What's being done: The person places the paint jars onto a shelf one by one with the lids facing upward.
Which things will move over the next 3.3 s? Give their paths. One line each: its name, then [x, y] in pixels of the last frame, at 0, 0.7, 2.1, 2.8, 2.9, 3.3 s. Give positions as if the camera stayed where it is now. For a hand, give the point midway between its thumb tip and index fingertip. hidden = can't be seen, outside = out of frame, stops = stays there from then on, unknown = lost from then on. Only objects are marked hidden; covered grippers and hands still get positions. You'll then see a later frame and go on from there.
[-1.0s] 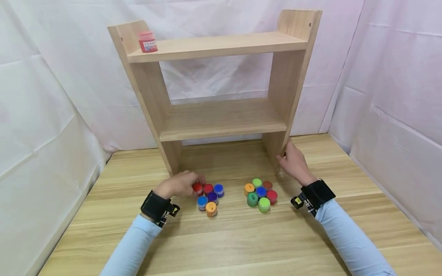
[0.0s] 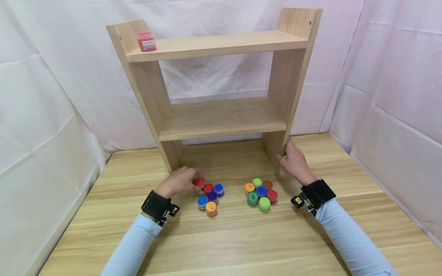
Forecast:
bright red paint jar: [199, 184] [200, 180] [202, 166] [200, 159] [200, 157] [199, 153]
left hand: [201, 188] [203, 184] [203, 169] [202, 160] [201, 158] [200, 153]

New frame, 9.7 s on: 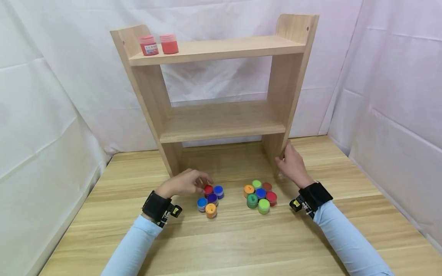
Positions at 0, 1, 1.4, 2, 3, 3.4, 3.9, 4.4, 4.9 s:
crimson paint jar: [209, 191] [208, 189] [208, 188] [209, 187] [208, 181] [209, 175] [207, 170] [208, 167] [206, 161]
left hand: [207, 190] [209, 192] [210, 190] [210, 190] [210, 184] [211, 178] [210, 173] [210, 170] [209, 163]

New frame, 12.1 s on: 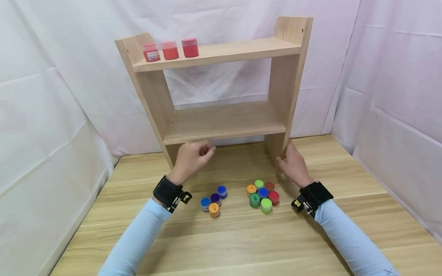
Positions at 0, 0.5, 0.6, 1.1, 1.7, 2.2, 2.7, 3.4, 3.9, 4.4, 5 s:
royal blue paint jar: [222, 192] [222, 192] [222, 192] [222, 192] [221, 191] [220, 188] [219, 185] [218, 185] [217, 183] [217, 183] [217, 176]
left hand: [212, 151] [223, 181] [224, 184] [224, 191] [224, 192] [224, 188] [222, 185] [221, 186] [219, 184] [219, 184] [220, 178]

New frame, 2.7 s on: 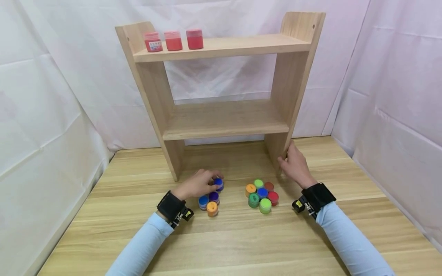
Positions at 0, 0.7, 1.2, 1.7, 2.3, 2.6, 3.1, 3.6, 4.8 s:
royal blue paint jar: [218, 184] [218, 184] [216, 182] [216, 181] [217, 175] [218, 172] [218, 170] [216, 160] [214, 141]
left hand: [222, 184] [220, 185] [219, 183] [219, 182] [219, 177] [220, 174] [220, 172] [219, 162] [215, 141]

